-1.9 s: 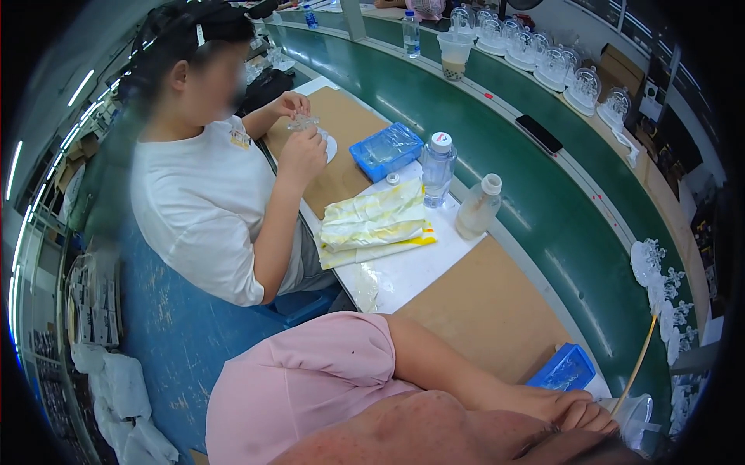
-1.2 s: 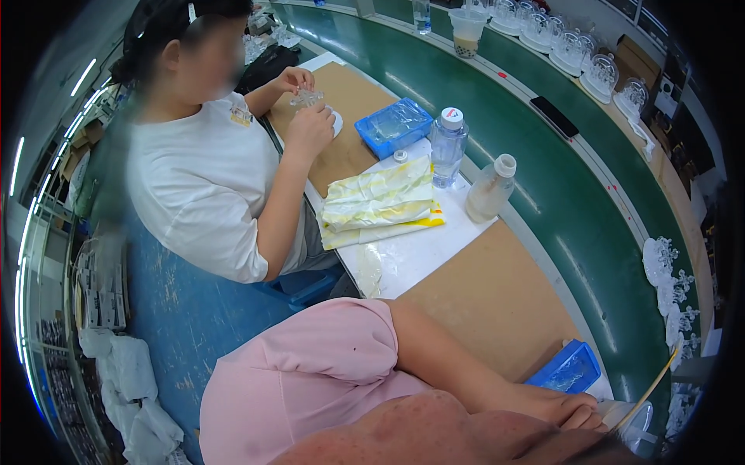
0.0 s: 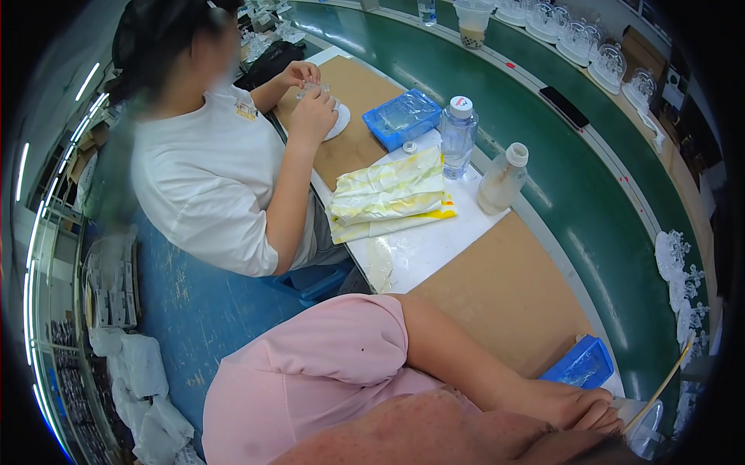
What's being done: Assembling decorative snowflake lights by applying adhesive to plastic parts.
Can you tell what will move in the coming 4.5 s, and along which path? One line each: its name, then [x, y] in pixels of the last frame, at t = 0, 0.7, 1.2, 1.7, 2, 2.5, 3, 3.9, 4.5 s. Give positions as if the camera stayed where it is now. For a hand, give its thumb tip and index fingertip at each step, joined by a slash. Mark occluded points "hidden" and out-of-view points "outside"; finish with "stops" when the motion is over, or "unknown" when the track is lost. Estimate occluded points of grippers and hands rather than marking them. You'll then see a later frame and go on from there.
left hand: [581, 445]/[590, 419] outside/[598, 442] [582, 463]/[591, 440] [577, 461]/[588, 427] [570, 460]/[586, 426] [583, 451]/[590, 431] [583, 454]/[585, 436] outside/[585, 430] outside/[584, 432]
right hand: [612, 431]/[595, 435] [608, 430]/[595, 433] [604, 428]/[594, 433] [601, 437]/[594, 443] [596, 441]/[593, 447] [602, 444]/[606, 450] [590, 456]/[598, 463] [583, 463]/[592, 462] [599, 460]/[593, 449]

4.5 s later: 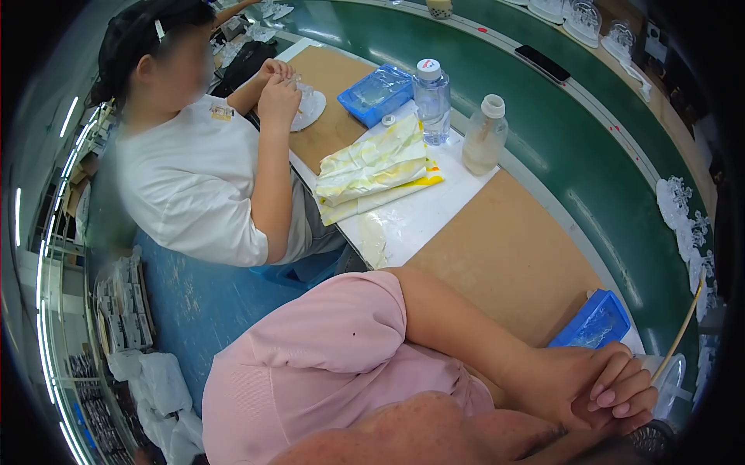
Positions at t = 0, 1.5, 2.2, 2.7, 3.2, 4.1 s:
left hand: [583, 442]/[605, 395] [595, 435]/[606, 403] [579, 432]/[608, 380] [583, 419]/[607, 376] [560, 407]/[583, 383] [565, 407]/[597, 339]
right hand: [625, 425]/[617, 414] [621, 410]/[622, 399] [650, 405]/[626, 402] [649, 406]/[624, 398] [630, 411]/[607, 394] [647, 387]/[610, 382]

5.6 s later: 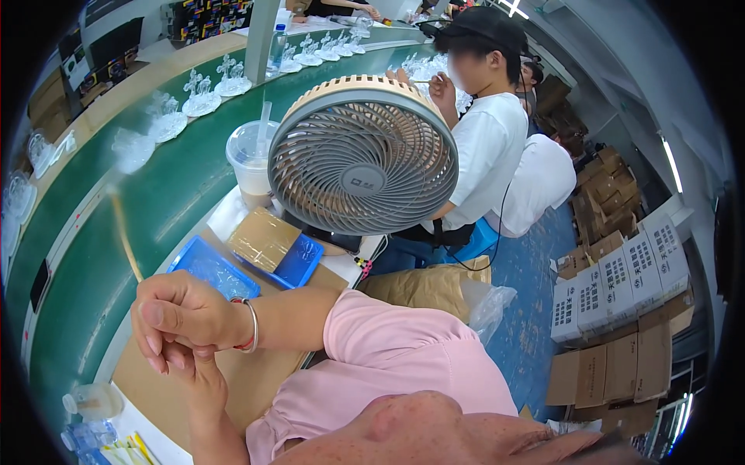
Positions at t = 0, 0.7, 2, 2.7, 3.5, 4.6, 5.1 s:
wooden glue stick: [123, 236] [111, 278] [133, 327] [159, 341] [299, 305] [238, 299] [228, 284]
left hand: [197, 339]/[179, 312] [185, 315]/[188, 296] [238, 431]/[236, 418] outside outside outside/[547, 373] [551, 419]/[568, 317]
right hand: [146, 305]/[161, 338] [159, 345]/[179, 364] [204, 399]/[207, 404] [240, 428]/[216, 420] [331, 282]/[306, 271] [261, 269]/[247, 263] [243, 255]/[240, 256]

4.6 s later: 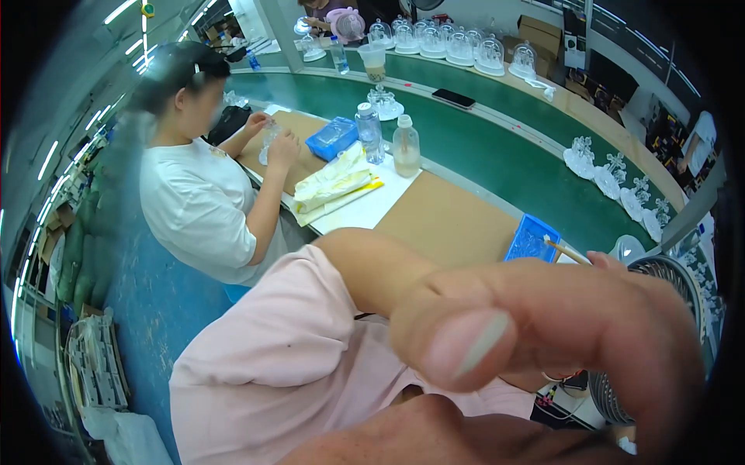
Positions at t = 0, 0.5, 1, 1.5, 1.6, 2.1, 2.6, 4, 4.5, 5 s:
wooden glue stick: [570, 252] [570, 248] [561, 238] [569, 236] [574, 239] [579, 229] [606, 239] [541, 268] [541, 272] [533, 272]
clear ornament on round white base: [383, 105] [383, 105] [383, 105] [383, 105] [383, 105] [383, 105] [383, 105] [383, 105] [445, 229] [443, 250]
left hand: outside/[590, 454] [660, 320]/[652, 422] [638, 277]/[646, 389] [615, 295]/[629, 389] [620, 294]/[632, 380] [604, 233]/[627, 310] [497, 100]/[472, 72] [400, 228]/[400, 222] [429, 231]/[431, 217] [413, 231]/[417, 219]
right hand: [597, 258]/[589, 256] [593, 252]/[585, 255] [576, 235]/[574, 244] [587, 239]/[582, 236] [594, 238]/[589, 246] [596, 227]/[592, 229] [620, 233]/[618, 240] [552, 267]/[558, 269] [556, 270]/[561, 273] [541, 279]/[543, 275]

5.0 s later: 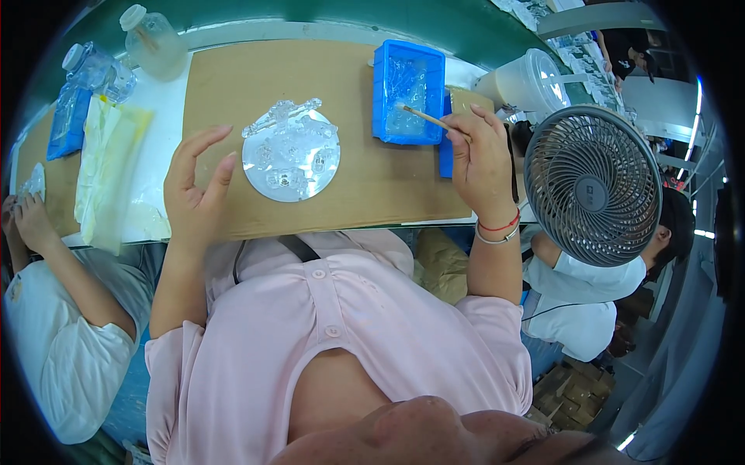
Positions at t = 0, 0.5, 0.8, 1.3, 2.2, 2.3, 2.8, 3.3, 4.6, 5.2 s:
wooden glue stick: [434, 121] [431, 121] [428, 132] [448, 121] [372, 177] [364, 173] [349, 171] [334, 174] [288, 165] [342, 150]
left hand: [232, 157]/[225, 136] [261, 148]/[253, 118] [257, 146]/[248, 118] [254, 139]/[249, 126] [253, 139]/[252, 125] [257, 138]/[254, 125] [260, 140]/[257, 128] [261, 144]/[257, 131] [263, 141]/[273, 122] [260, 144]/[266, 125]
right hand: [451, 129]/[451, 121] [455, 127]/[458, 126] [445, 139]/[448, 138] [470, 125]/[474, 122] [402, 184]/[405, 179] [383, 179]/[390, 179] [361, 175]/[370, 181] [362, 180]/[369, 174] [300, 188]/[300, 184] [360, 146]/[366, 145]

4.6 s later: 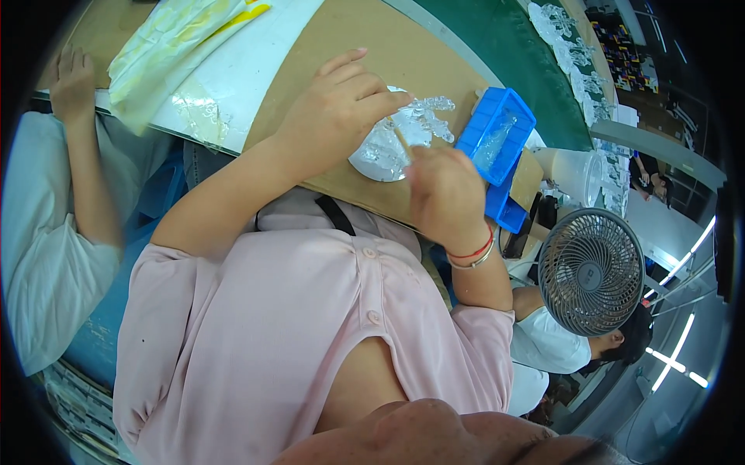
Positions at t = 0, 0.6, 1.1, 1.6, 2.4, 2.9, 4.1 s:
wooden glue stick: [404, 143] [449, 156] [464, 151] [468, 158] [473, 178] [531, 185] [455, 188]
clear ornament on round white base: [391, 136] [398, 136] [398, 136] [403, 135] [405, 136] [410, 123] [398, 119]
left hand: [382, 107]/[408, 98] [380, 107]/[399, 96] [375, 105]/[395, 97] [386, 111]/[403, 94] [379, 103]/[394, 95] [383, 90]/[400, 81] [376, 80]/[387, 69]
right hand: [401, 169]/[409, 166] [468, 164]/[468, 164] [490, 154]/[485, 156] [492, 170]/[488, 166] [483, 192]/[482, 187] [552, 216]/[546, 209] [461, 206]/[464, 204]

